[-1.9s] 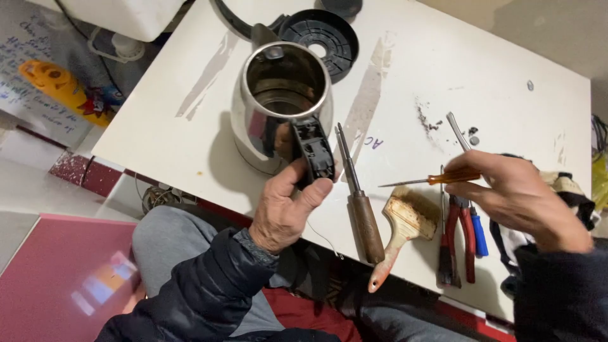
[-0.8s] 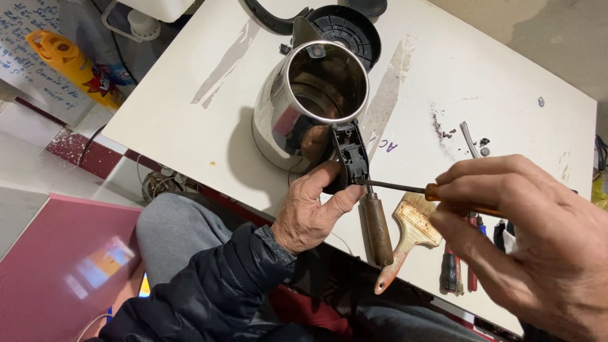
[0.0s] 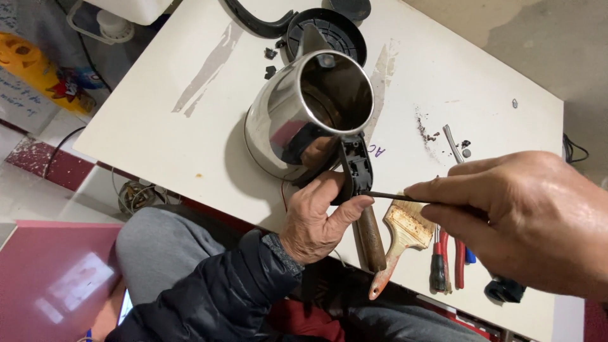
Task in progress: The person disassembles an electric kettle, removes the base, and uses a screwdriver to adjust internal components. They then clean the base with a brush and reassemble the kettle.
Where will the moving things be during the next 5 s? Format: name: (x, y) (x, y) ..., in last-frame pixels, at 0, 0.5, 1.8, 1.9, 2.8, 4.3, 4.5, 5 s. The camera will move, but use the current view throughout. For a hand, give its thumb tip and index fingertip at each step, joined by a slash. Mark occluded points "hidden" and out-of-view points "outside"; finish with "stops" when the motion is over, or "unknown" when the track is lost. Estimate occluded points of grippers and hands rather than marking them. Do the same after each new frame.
stainless steel electric kettle: (306, 120) (318, 126) (329, 126) (330, 126) (328, 127) (343, 114) (345, 114) (342, 106)
orange-handled screwdriver: (418, 199) (409, 207) (418, 212) (417, 212) (425, 217) (437, 188) (432, 184) (430, 176)
left hand: (366, 201)/(351, 183) (375, 206)/(346, 208) (374, 210)/(352, 208) (374, 210)/(347, 212) (379, 212)/(357, 206) (379, 203)/(369, 175) (372, 198)/(365, 176) (322, 205)/(308, 165)
right hand: (424, 209)/(403, 193) (444, 226)/(418, 201) (454, 227)/(421, 219) (459, 235)/(423, 218) (441, 235)/(431, 217) (429, 197)/(430, 183) stops

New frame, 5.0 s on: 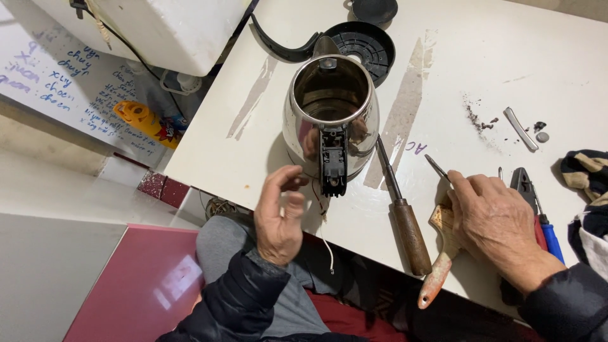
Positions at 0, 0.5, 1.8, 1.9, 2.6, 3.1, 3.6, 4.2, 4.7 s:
left hand: (294, 202)/(298, 169) (291, 172)/(286, 162) (288, 166)/(286, 160) (290, 164)/(286, 160) (293, 162)/(288, 158) (294, 165)/(289, 160) stops
right hand: (459, 194)/(453, 176) (442, 190)/(440, 170) (424, 194)/(425, 177) (424, 195)/(425, 178) (421, 214)/(407, 188) (423, 214)/(409, 187) (419, 218)/(409, 189) (429, 214)/(408, 190) (429, 213)/(407, 191)

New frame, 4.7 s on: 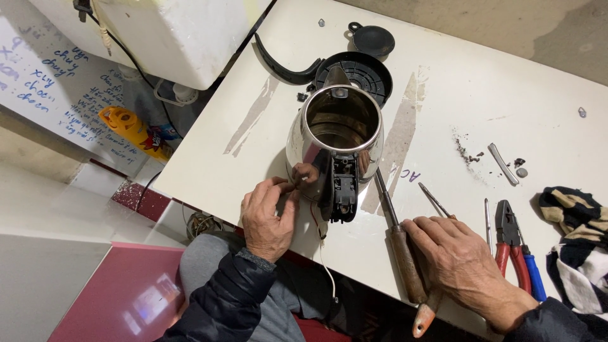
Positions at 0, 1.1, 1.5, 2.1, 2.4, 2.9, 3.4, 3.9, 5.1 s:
thin white wire with terminal: (329, 274) (329, 274) (329, 274) (329, 274) (329, 274) (329, 274) (329, 274) (329, 274) (312, 248)
left hand: (295, 194)/(292, 189) (293, 199)/(290, 190) (296, 196)/(293, 189) (296, 197)/(292, 191) (299, 193)/(296, 189) (298, 187)/(295, 184) (290, 197)/(290, 189) (313, 252)/(313, 227) (321, 247)/(310, 221)
right hand: (427, 245)/(406, 223) (427, 245)/(408, 224) (428, 240)/(408, 223) (428, 238)/(405, 215) (423, 224)/(406, 212) (429, 231)/(407, 218) (437, 242)/(408, 220) (432, 242)/(405, 223) (376, 239)/(368, 225)

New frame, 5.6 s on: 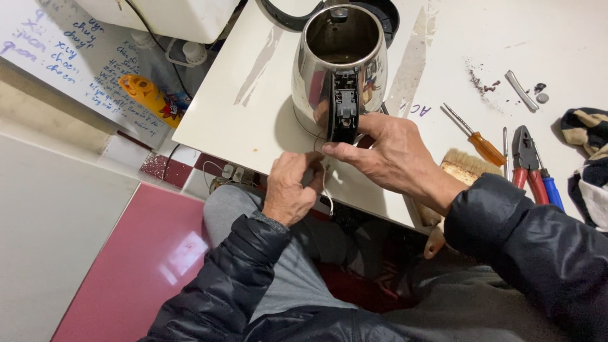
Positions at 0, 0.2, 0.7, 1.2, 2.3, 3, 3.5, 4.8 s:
stainless steel electric kettle: (339, 72) (344, 73) (352, 74) (363, 75) stops
thin white wire with terminal: (325, 190) (340, 191) (334, 163) (318, 148) (370, 158) (368, 161) stops
left hand: (322, 173)/(321, 156) (328, 174)/(326, 152) (343, 168)/(350, 166) (343, 156)/(347, 155) (364, 168)/(363, 159) (368, 167)/(367, 160) (371, 170)/(368, 162) (374, 171)/(367, 166)
right hand: (331, 147)/(342, 142) (340, 149)/(353, 145) (361, 152)/(373, 138) (364, 178)/(368, 164) (378, 160)/(376, 161) (379, 154)/(371, 162) (374, 158)/(372, 161) (371, 165)/(373, 162)

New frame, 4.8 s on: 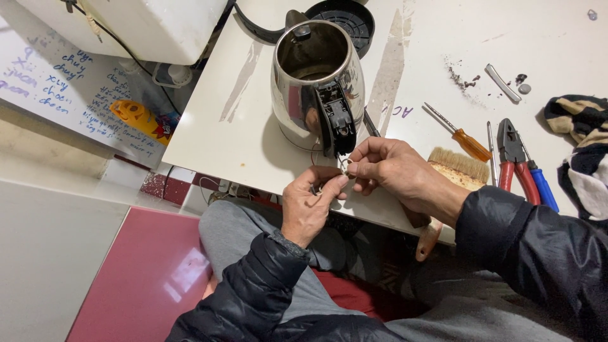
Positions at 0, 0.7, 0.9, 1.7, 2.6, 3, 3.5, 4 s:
stainless steel electric kettle: (317, 87) (317, 87) (317, 87) (317, 87) (332, 75) stops
thin white wire with terminal: (343, 167) (332, 169) (332, 167) (343, 159) (366, 148) (379, 147) stops
left hand: (349, 174)/(343, 170) (344, 173)/(336, 175) (347, 178)/(336, 174) (313, 150)/(321, 154) (358, 109)/(366, 137) (373, 103)/(372, 141) stops
right hand: (348, 169)/(350, 165) (342, 176)/(336, 174) (348, 173)/(339, 173) (357, 156)/(361, 140) (378, 141)/(379, 120) (389, 137)/(402, 121) (394, 137)/(407, 124) (394, 136)/(409, 123)

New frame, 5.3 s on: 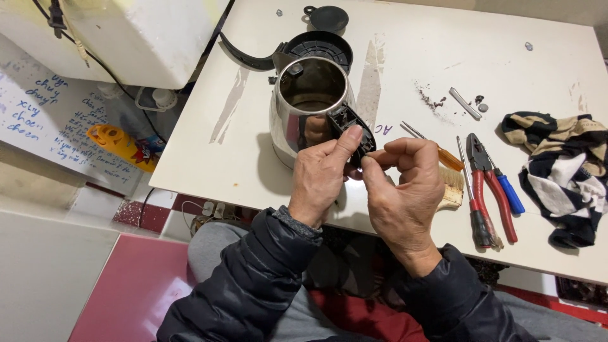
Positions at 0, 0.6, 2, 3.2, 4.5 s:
stainless steel electric kettle: (312, 112) (311, 113) (308, 112) (318, 110) (327, 102)
thin white wire with terminal: (360, 169) (363, 170) (358, 173) (359, 173) (374, 161)
left hand: (360, 129)/(360, 167) (358, 125)/(356, 160) (359, 133)/(355, 168) (354, 184)/(341, 159) (356, 158)/(354, 155)
right hand: (371, 158)/(389, 145) (373, 154)/(373, 156) (371, 160)/(365, 166) (366, 177)/(366, 168) (391, 141)/(391, 137)

